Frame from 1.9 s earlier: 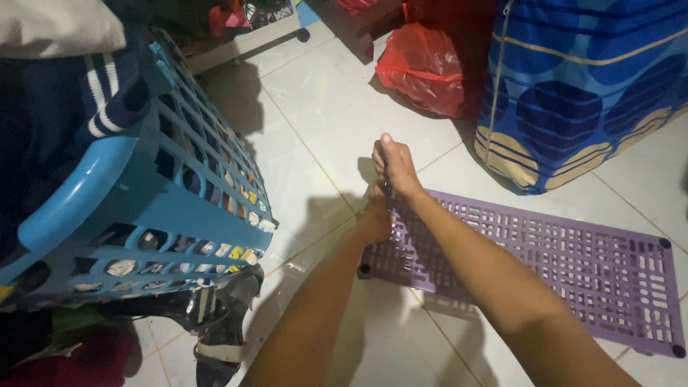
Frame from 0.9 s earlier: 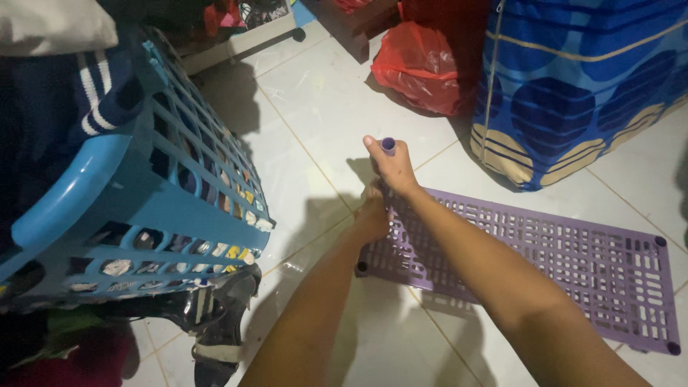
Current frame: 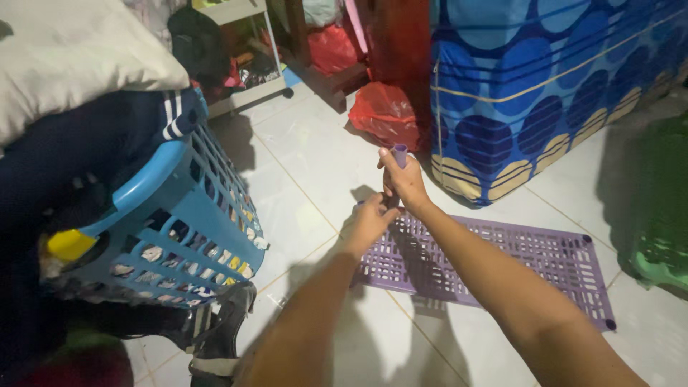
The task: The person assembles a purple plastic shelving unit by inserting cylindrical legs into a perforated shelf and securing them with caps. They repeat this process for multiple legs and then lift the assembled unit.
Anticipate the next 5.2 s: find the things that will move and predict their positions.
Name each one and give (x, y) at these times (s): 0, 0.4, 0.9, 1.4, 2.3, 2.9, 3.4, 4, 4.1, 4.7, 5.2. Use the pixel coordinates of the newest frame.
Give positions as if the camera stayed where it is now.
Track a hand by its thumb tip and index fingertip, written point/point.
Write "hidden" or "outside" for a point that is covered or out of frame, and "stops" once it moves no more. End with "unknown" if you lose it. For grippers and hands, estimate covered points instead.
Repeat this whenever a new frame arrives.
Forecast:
purple plastic tube: (397, 175) (396, 168) (420, 142) outside hidden hidden hidden hidden hidden hidden hidden
left hand: (397, 215)/(387, 199) (392, 199)/(391, 189) (415, 175)/(418, 167) (465, 19)/outside unknown
right hand: (384, 150)/(383, 169) (387, 158)/(388, 159) (417, 135)/(416, 140) outside unknown

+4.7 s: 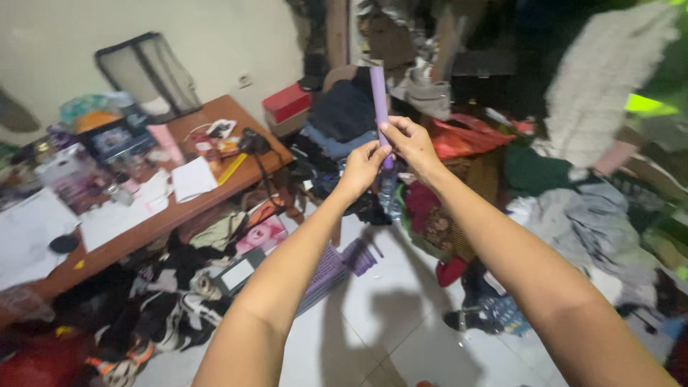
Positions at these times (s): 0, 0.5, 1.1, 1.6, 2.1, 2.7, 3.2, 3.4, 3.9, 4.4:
purple plastic tube: (382, 116) (351, 93) (347, 117) (341, 164) (364, 216) (371, 246) stops
left hand: (389, 147)/(392, 153) (364, 118)/(365, 121) (347, 137)/(340, 135) (341, 172)/(338, 167) (358, 228)/(357, 224) (378, 261)/(365, 248) (374, 270)/(365, 250) stops
right hand: (386, 126)/(382, 124) (359, 102)/(352, 102) (354, 122)/(348, 126) (346, 165)/(343, 167) (366, 217)/(369, 219) (373, 245)/(375, 242) stops

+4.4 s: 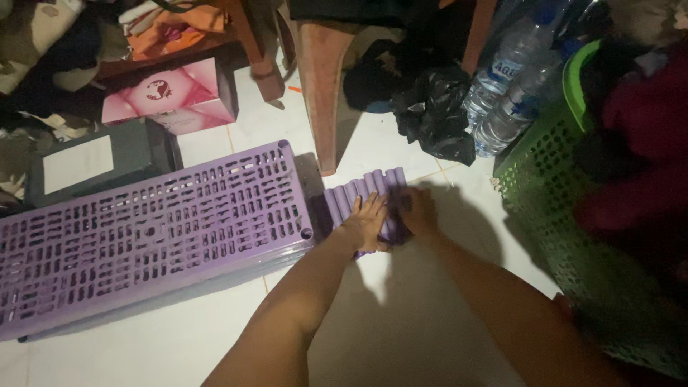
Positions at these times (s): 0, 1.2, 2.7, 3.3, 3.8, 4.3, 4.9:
left hand: (387, 252)/(385, 205) (382, 229)/(376, 177) unknown
right hand: (398, 205)/(403, 194) (398, 195)/(406, 172) unknown

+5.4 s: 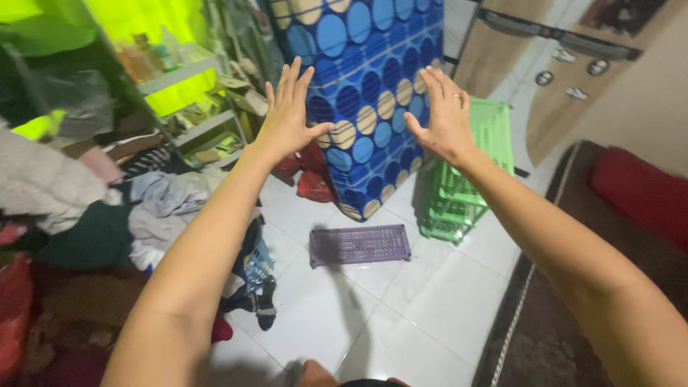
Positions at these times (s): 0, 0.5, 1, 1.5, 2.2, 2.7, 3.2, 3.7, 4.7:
purple perforated shelf: (359, 245) (359, 245) (359, 245) (359, 245) (359, 245) (359, 245) (357, 249) (356, 245) (350, 262)
left hand: (330, 130)/(308, 67) (369, 109)/(362, 57) (377, 98)/(380, 54) (384, 160)/(382, 131) (380, 237)/(378, 216) (372, 261)/(375, 240) (379, 272)/(386, 252) (375, 256)/(386, 246) (372, 247)/(381, 241)
right hand: (406, 119)/(424, 71) (448, 110)/(469, 71) (440, 109)/(461, 82) (427, 162)/(439, 143) (406, 233)/(412, 221) (407, 255)/(412, 245) (407, 264)/(412, 255) (409, 256)/(411, 253) (401, 248)/(405, 245)

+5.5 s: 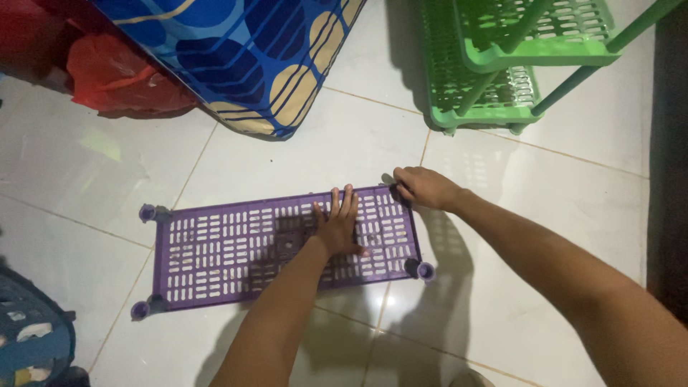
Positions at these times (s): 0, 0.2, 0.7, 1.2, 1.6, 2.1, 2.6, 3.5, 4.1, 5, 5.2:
purple perforated shelf: (288, 245) (288, 244) (289, 245) (289, 245) (285, 245) (286, 245) (287, 245) (276, 236) (280, 215) stops
gray and purple foot cap: (403, 185) (401, 184) (407, 182) (414, 159) (448, 151) (457, 167) (446, 162) (471, 201) stops
gray and purple foot cap: (420, 269) (420, 269) (420, 269) (420, 269) (420, 269) (420, 269) (420, 269) (414, 242) (406, 218) stops
left hand: (367, 257)/(354, 195) (367, 258)/(354, 196) (368, 258)/(354, 195) (368, 257)/(355, 195) (368, 254)/(354, 194) (365, 255)/(356, 195) (366, 256)/(357, 195) (360, 231)/(339, 176) (380, 257)/(369, 214) (364, 244)/(369, 216) (366, 244)/(369, 216)
right hand: (399, 191)/(401, 180) (407, 196)/(400, 186) (399, 184)/(410, 172) (415, 172)/(410, 157) (445, 160)/(437, 149) (460, 175)/(458, 167) (450, 163)/(457, 154) (455, 190)/(469, 165) (398, 232)/(415, 208) (402, 230)/(416, 215) (399, 229)/(425, 225)

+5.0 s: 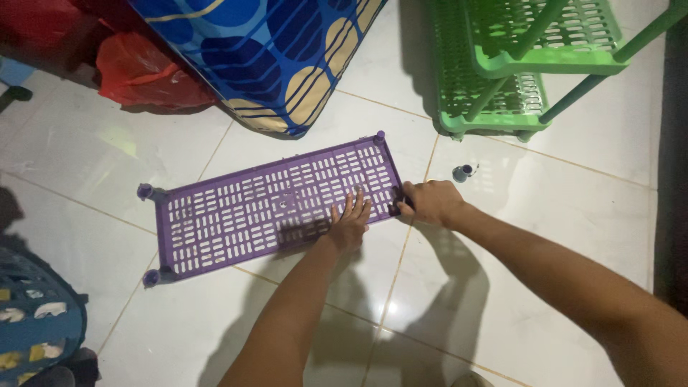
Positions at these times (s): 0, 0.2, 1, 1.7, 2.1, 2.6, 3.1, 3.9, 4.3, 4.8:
right hand: (399, 208)/(412, 194) (396, 206)/(421, 203) (400, 215)/(399, 193) (408, 218)/(395, 210) (405, 213)/(408, 199) (400, 210)/(408, 194) (396, 215)/(400, 194) (398, 213)/(400, 193) (408, 213)/(395, 207) (400, 209)/(405, 196)

